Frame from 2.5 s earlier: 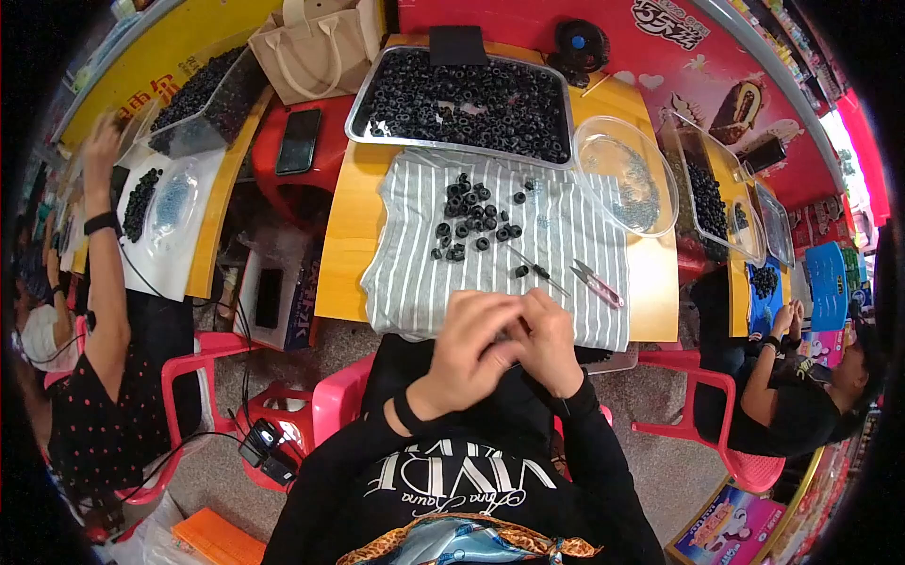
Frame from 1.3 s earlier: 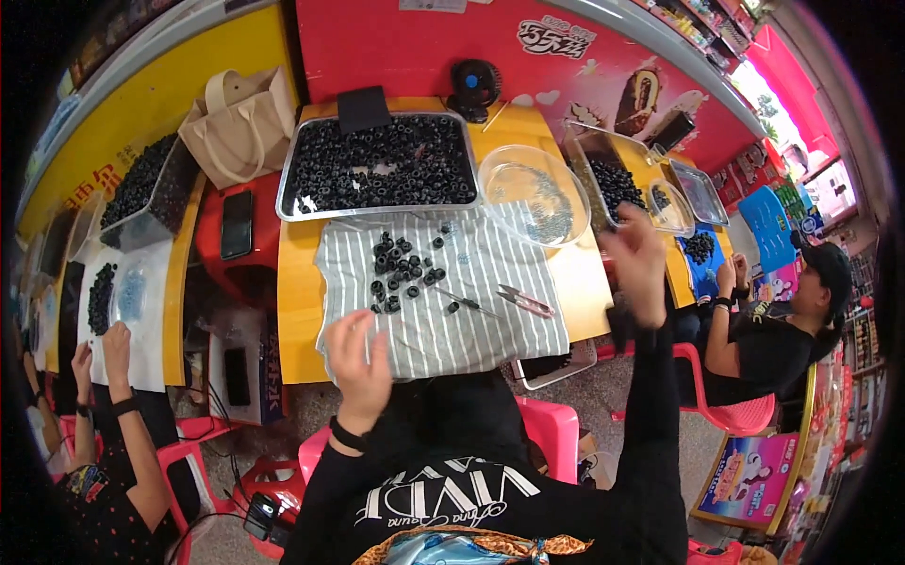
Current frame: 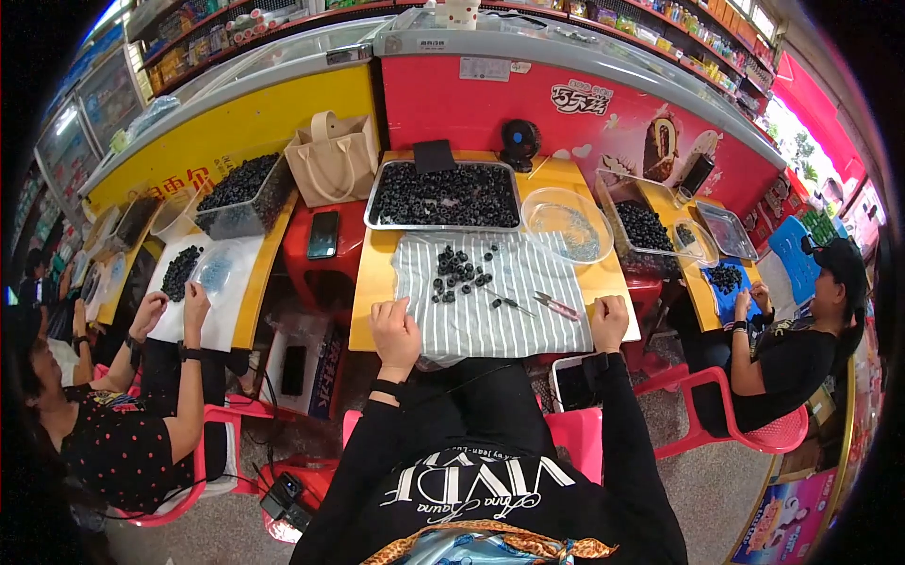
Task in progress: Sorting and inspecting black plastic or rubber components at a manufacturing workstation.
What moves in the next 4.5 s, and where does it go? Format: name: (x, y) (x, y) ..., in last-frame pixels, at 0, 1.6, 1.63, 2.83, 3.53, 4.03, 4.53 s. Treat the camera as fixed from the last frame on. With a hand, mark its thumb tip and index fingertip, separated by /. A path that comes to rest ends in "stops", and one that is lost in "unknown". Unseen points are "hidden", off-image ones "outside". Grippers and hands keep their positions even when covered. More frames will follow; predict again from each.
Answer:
black ring component: (496, 302) hidden hidden (465, 324) (471, 329) (460, 326) (447, 318)
left hand: (406, 317)/(408, 300) (470, 339)/(479, 332) (470, 337)/(479, 330) (457, 326)/(466, 315) (463, 332)/(470, 319) (452, 329)/(461, 317) (438, 324)/(444, 308)
right hand: (599, 301)/(601, 305) (500, 317)/(501, 313) (498, 319)/(499, 314) (525, 280)/(524, 278) (474, 330)/(472, 324) (465, 323)/(461, 317) (463, 312)/(464, 306)

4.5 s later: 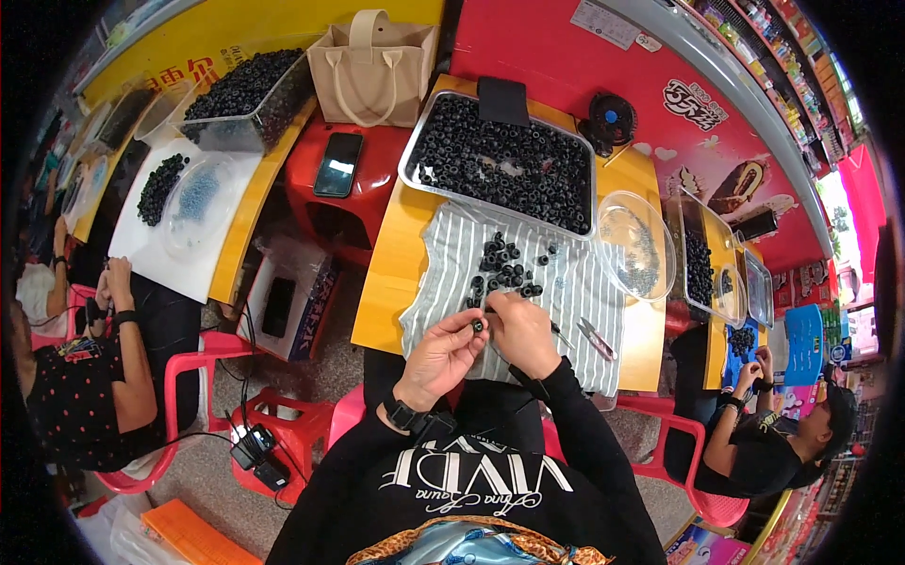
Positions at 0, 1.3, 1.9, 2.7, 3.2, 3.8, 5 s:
black ring component: (478, 326) (513, 343) (511, 345) (503, 343) (498, 342) (493, 332) hidden
left hand: (464, 329)/(476, 311) (503, 344)/(513, 331) (503, 347)/(513, 334) (501, 350)/(514, 339) (491, 334)/(507, 334) (488, 325)/(504, 325) (565, 407)/(574, 381)
right hand: (494, 315)/(497, 308) (520, 352)/(522, 343) (513, 356)/(518, 349) (505, 355)/(519, 356) (500, 362)/(521, 360) (501, 362)/(513, 357) (502, 373)/(505, 359)

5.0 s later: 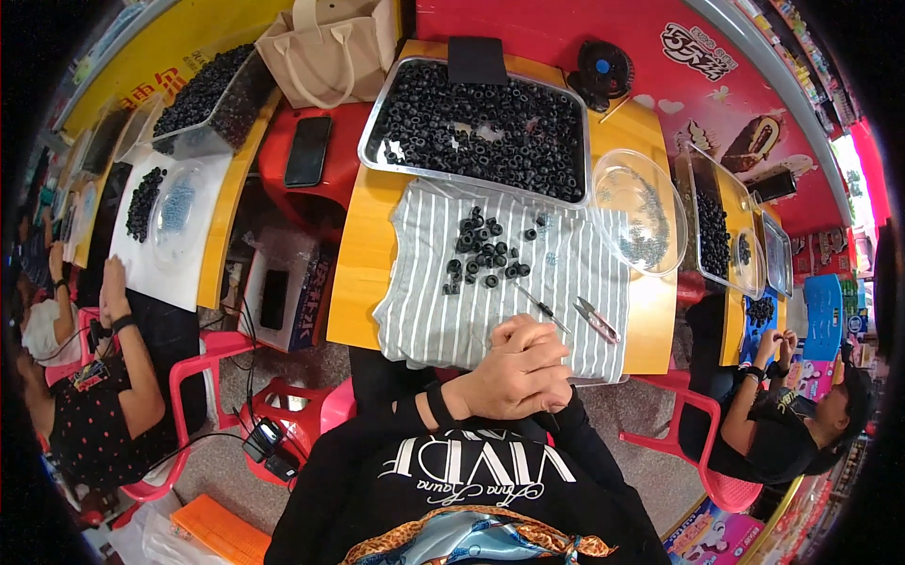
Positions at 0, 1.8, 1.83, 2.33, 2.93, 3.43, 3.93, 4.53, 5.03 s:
small black plastic insert: hidden hidden hidden hidden (523, 287) (515, 320) stops
left hand: (559, 401)/(569, 373) (485, 313)/(484, 302) (486, 313)/(484, 304) (489, 313)/(488, 308) (485, 315)/(488, 304) (477, 309)/(485, 298) (491, 322)/(497, 304) (475, 313)/(484, 305) (472, 313)/(482, 303)
right hand: (493, 361)/(496, 345) (528, 269)/(529, 263) (528, 267)/(529, 260) (528, 268)/(526, 262) (530, 293)/(530, 285) (534, 276)/(533, 264) (498, 332)/(505, 321) (560, 266)/(563, 260) (552, 281)/(557, 279)

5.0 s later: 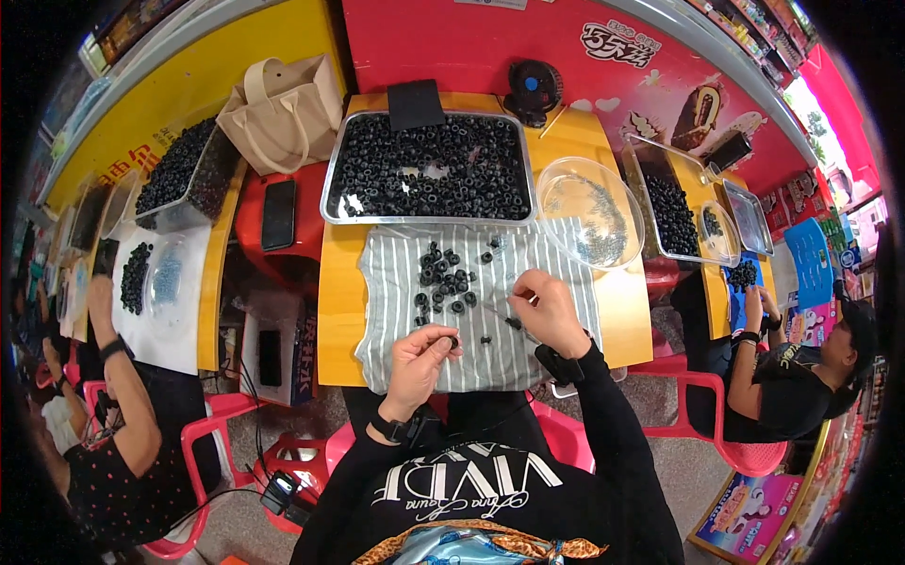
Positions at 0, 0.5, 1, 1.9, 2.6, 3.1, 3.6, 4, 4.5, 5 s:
thin metal pick with black grip: (513, 323) (513, 323) (513, 323) (502, 324) (533, 308) (552, 297) (539, 286) (540, 290) (533, 309) (538, 317)
left hand: (445, 341)/(453, 331) (464, 341)/(468, 330) (451, 343)/(461, 337) (432, 339)/(444, 330) (438, 343)/(446, 328) stops
right hand: (516, 298)/(520, 295) (479, 343)/(485, 338) (481, 357)/(482, 355) (514, 324)/(519, 321) (526, 335)/(523, 331) (563, 302)/(564, 304) (552, 298)/(554, 298) (557, 302)/(554, 300) (544, 317)/(543, 312) (495, 345)/(496, 341)

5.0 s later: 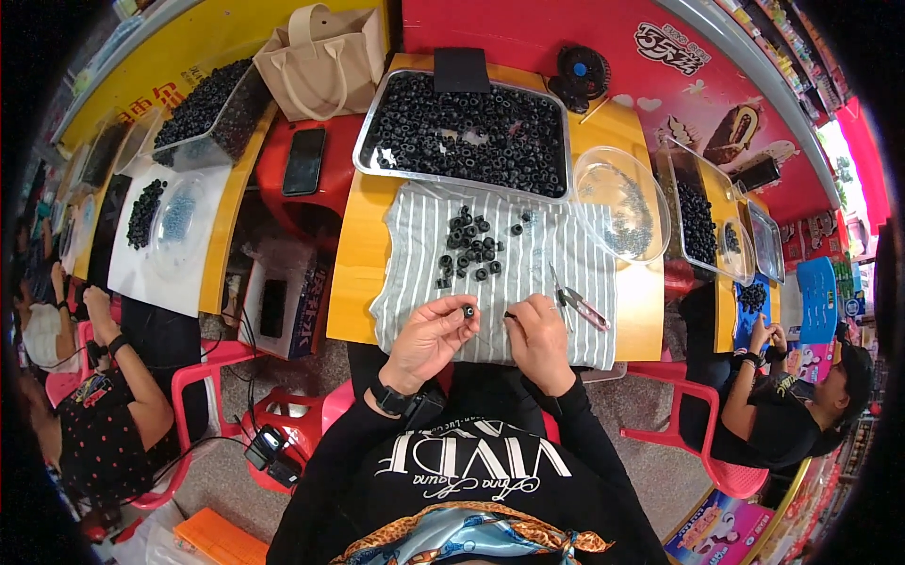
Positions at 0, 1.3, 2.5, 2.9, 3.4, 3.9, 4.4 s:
black ring component: (468, 311) (494, 321) (497, 326) (497, 327) (496, 325) (487, 327) (475, 320)
left hand: (458, 313)/(474, 299) (486, 324)/(497, 309) (490, 327)/(503, 314) (490, 328)/(502, 316) (491, 326)/(502, 313) (477, 331)/(497, 321) (463, 311)/(486, 317)
right hand: (512, 320)/(514, 315) (507, 327)/(505, 319) (507, 335)/(508, 327) (503, 337)/(506, 330) (500, 333)/(507, 331) (485, 336)/(506, 332) (485, 348)/(513, 341)

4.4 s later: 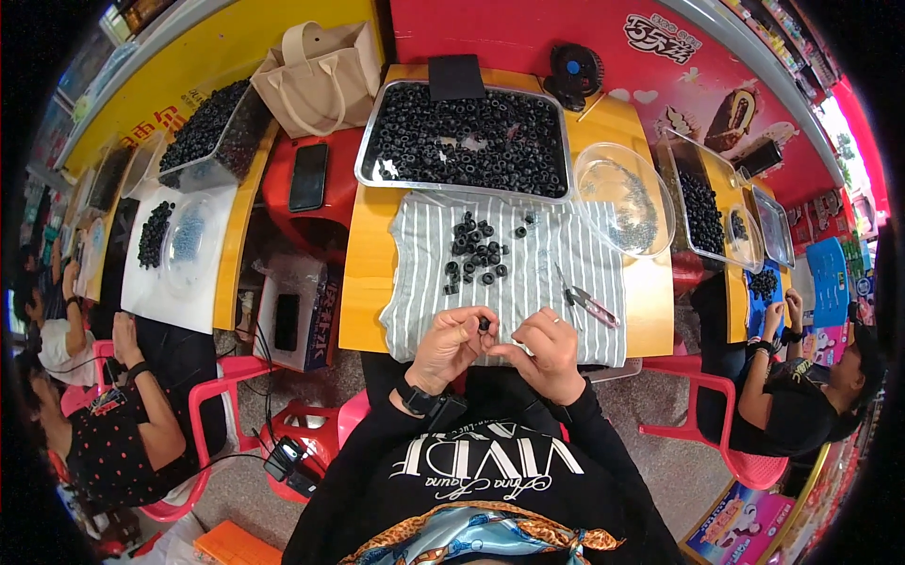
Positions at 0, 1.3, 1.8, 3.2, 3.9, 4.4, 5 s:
thin metal pick with black grip: (568, 297) (569, 296) (508, 336) (511, 324) (514, 323) (517, 326) (555, 303)
left hand: (471, 316)/(495, 321) (467, 317)/(491, 307) (470, 318)/(489, 308) (502, 327)/(503, 316) (506, 321)/(507, 310) (503, 317)/(506, 301) (478, 315)/(489, 283)
right hand: (495, 352)/(522, 344) (564, 301)/(574, 296) (514, 342)/(509, 337) (519, 342)/(516, 336) (521, 349)/(517, 337) (532, 341)/(527, 334) (488, 334)/(485, 312)

